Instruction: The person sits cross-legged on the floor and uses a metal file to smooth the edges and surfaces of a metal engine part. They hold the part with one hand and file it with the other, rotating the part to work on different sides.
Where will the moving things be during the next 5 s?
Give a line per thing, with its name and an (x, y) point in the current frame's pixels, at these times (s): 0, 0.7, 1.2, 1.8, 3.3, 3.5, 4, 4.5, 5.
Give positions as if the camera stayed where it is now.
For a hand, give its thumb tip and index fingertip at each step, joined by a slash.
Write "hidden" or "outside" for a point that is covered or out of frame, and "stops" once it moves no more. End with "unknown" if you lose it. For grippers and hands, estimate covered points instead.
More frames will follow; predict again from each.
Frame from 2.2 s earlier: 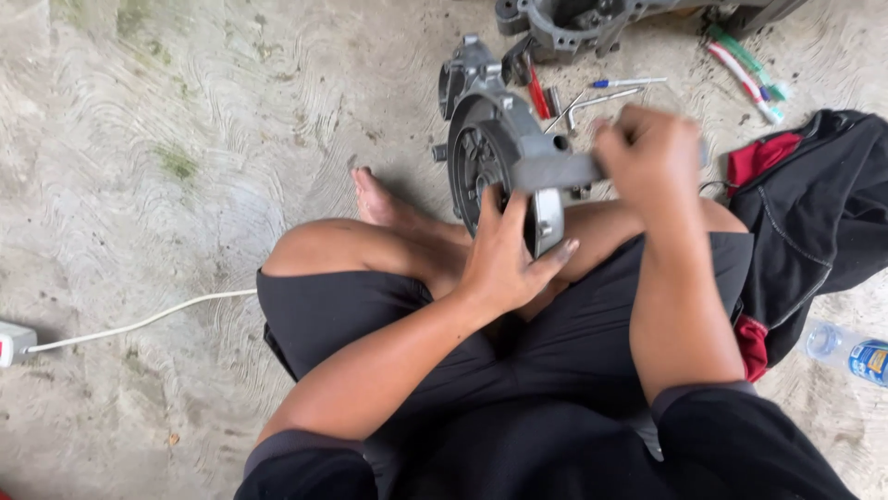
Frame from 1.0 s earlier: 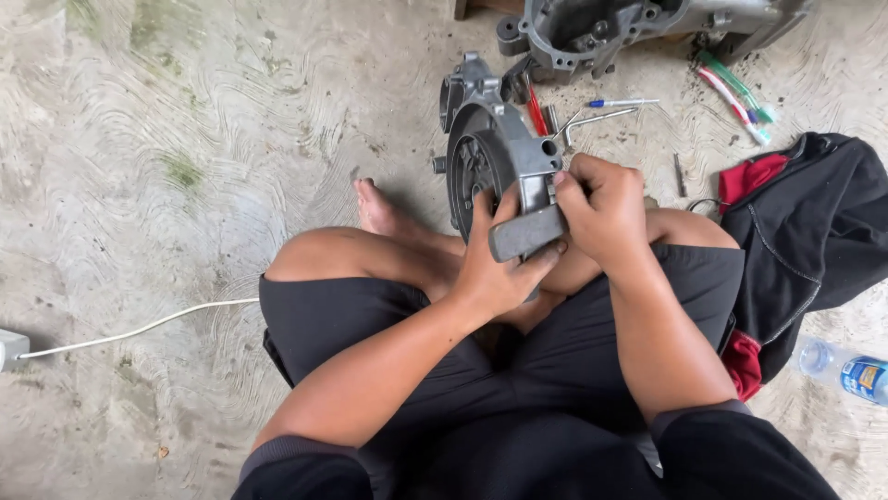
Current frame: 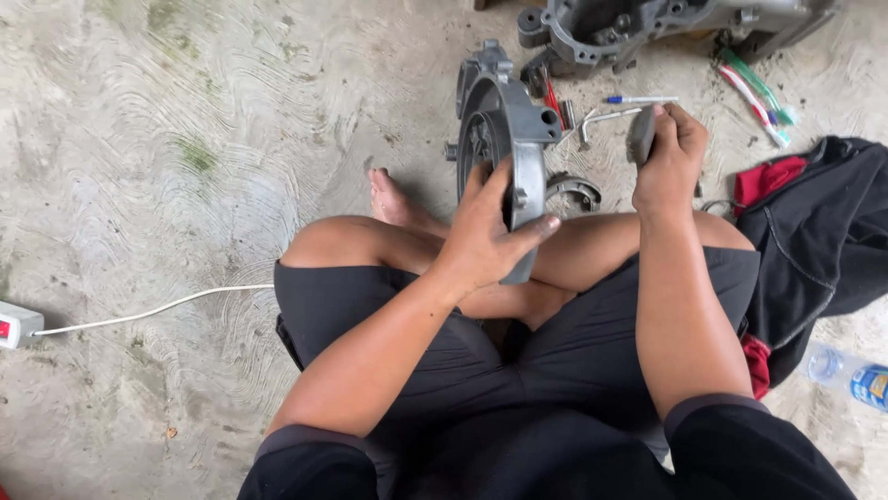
gray metal engine cover: (508, 146) (512, 147) (513, 147) (482, 147) (481, 145) (488, 147) (504, 147) (503, 138) (522, 184)
flat metal file: (642, 136) (618, 135) (610, 136) (727, 120) (534, 203) (542, 202) (570, 183) (638, 144) (637, 163)
left hand: (562, 227)/(523, 157) (562, 232)/(534, 160) (564, 227)/(535, 157) (512, 197)/(488, 142) (537, 194)/(480, 128) (537, 205)/(479, 130) (531, 226)/(499, 147) (512, 230)/(482, 149) (499, 249)/(517, 189)
right hand: (656, 107)/(653, 142) (634, 105)/(629, 141) (629, 103)/(621, 136) (748, 124)/(703, 123) (519, 218)/(527, 222) (527, 213)/(531, 212) (564, 206)/(561, 198) (621, 162)/(620, 142) (612, 190)/(615, 157)

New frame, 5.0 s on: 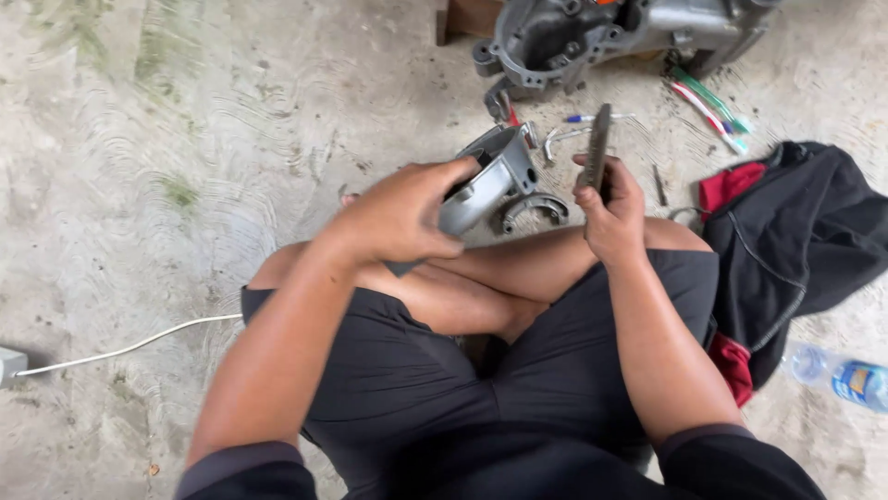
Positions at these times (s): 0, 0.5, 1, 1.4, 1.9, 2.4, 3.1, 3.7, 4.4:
gray metal engine cover: (479, 183) (456, 175) (433, 161) (442, 148) (430, 162) (437, 175) (445, 187) (449, 161) (455, 172)
flat metal file: (597, 164) (589, 141) (523, 150) (533, 144) (535, 190) (544, 144) (504, 136) (546, 146) (499, 126)
left hand: (458, 248)/(475, 189) (401, 207)/(435, 143) (412, 183)/(396, 119) (400, 63)/(395, 73) (388, 101)/(381, 109) (410, 116)/(389, 139) (408, 136)/(403, 140) (412, 99)/(390, 133) (424, 120)/(403, 144)
right hand: (573, 191)/(576, 160) (554, 179)/(564, 150) (495, 199)/(522, 161) (513, 192)/(531, 157) (526, 149)/(520, 121) (533, 118)/(523, 93) (525, 83)/(501, 50) (552, 113)/(538, 111) (500, 94)/(514, 81)

